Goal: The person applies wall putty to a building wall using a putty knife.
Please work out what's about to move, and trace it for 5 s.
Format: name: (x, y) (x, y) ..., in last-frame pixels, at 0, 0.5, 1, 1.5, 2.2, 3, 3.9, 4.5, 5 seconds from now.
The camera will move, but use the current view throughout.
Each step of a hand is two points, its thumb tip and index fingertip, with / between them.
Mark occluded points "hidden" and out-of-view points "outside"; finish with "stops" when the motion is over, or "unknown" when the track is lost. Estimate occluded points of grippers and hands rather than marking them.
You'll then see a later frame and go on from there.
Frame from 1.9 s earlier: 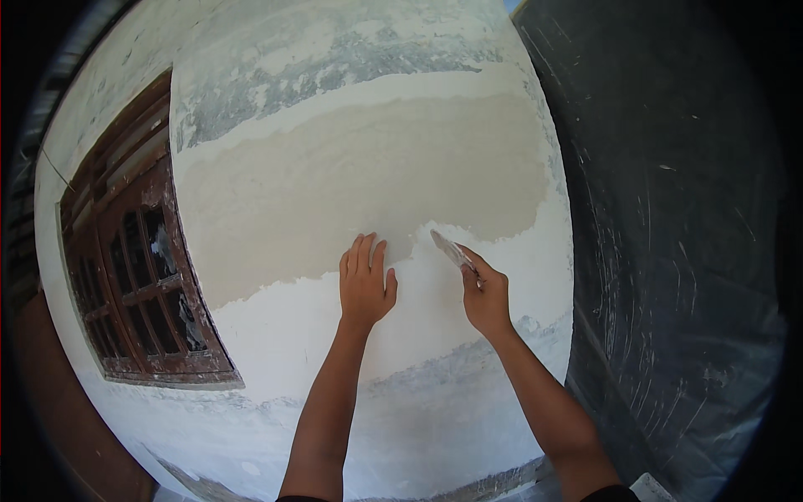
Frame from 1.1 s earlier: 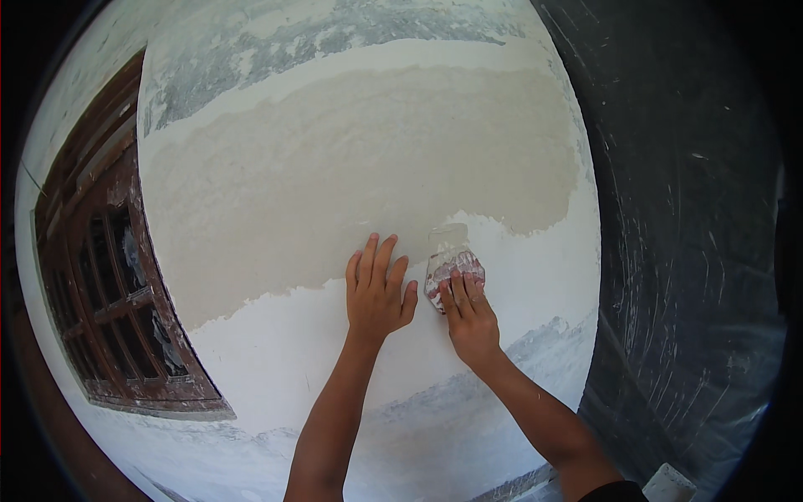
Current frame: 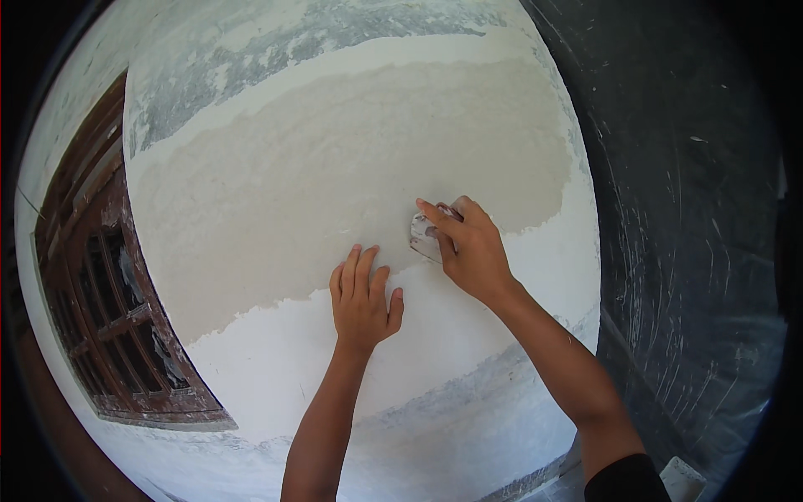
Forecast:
putty-stained putty knife: (430, 232) (449, 212) (481, 189) (447, 220) (486, 194) (412, 246) (420, 242) (437, 223) (447, 243)
right hand: (456, 221)/(434, 193) (464, 211)/(451, 178) (475, 199)/(466, 165) (463, 218)/(451, 186) (481, 203)/(472, 170) (441, 229)/(435, 193) (446, 229)/(442, 191) (458, 217)/(460, 179) (459, 239)/(473, 225)

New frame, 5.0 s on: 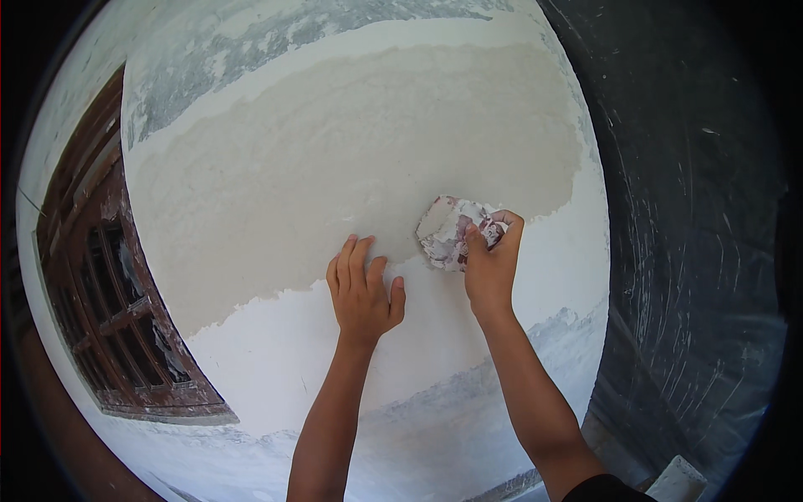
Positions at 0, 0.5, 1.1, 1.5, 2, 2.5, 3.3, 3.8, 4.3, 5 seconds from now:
putty-stained putty knife: (454, 232) (455, 254) (455, 237) (454, 224) (441, 215) (484, 184) (432, 215) (431, 202) (442, 234) (440, 228)
right hand: (467, 228)/(482, 214) (468, 251)/(483, 248) (477, 227)/(483, 212) (479, 204)/(479, 184) (456, 204)/(454, 182) (482, 178)/(488, 158) (457, 199)/(462, 175) (455, 197)/(469, 193) (466, 236)/(477, 233) (467, 227)/(479, 225)

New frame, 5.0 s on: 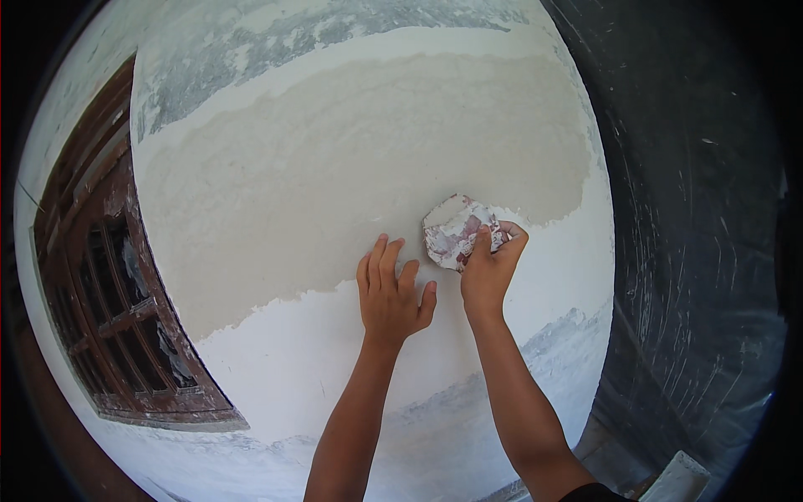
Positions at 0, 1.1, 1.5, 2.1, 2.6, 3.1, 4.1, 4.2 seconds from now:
putty-stained putty knife: (459, 231) (526, 264) (549, 320) (591, 409) (615, 485) (655, 500) outside outside
left hand: (429, 278)/(413, 259) (485, 307)/(468, 292) (527, 372)/(509, 360) (565, 449)/(554, 436) outside/(590, 499) outside outside outside
right hand: (486, 230)/(496, 228) (541, 245)/(541, 233) (566, 306)/(560, 291) (604, 395)/(607, 380) (629, 473)/(628, 463) (666, 491)/(666, 485) outside outside

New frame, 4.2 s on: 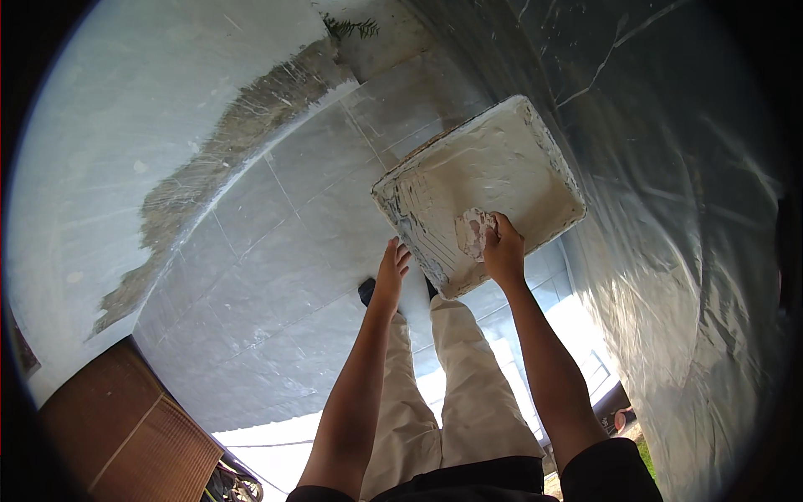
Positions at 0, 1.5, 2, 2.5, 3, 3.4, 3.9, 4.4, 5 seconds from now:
putty-stained putty knife: (474, 233) (465, 203) (458, 208) (456, 187) (446, 193) (432, 193) (430, 172) (328, 50) hidden
left hand: (390, 238)/(397, 238) (389, 228)/(385, 216) unknown
right hand: (487, 229)/(488, 214) (478, 195)/(480, 177) (477, 201)/(477, 185) (471, 179)/(472, 163) (461, 185)/(464, 172) (449, 183)/(448, 174) (451, 170)/(449, 151) (342, 58)/(340, 32) unknown

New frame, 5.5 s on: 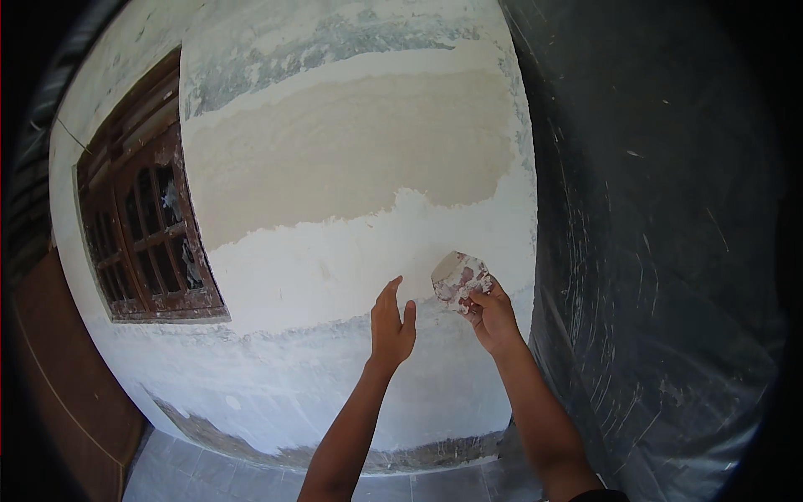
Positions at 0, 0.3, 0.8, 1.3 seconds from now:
putty-stained putty knife: (460, 281) (450, 236) (417, 206) (411, 215)
left hand: (410, 302)/(399, 280) (402, 257)/(392, 231) (373, 219)/(371, 196) (376, 226)/(373, 207)
right hand: (468, 293)/(466, 275) (456, 244)/(455, 226) (430, 234)/(422, 208) (407, 236)/(403, 213)

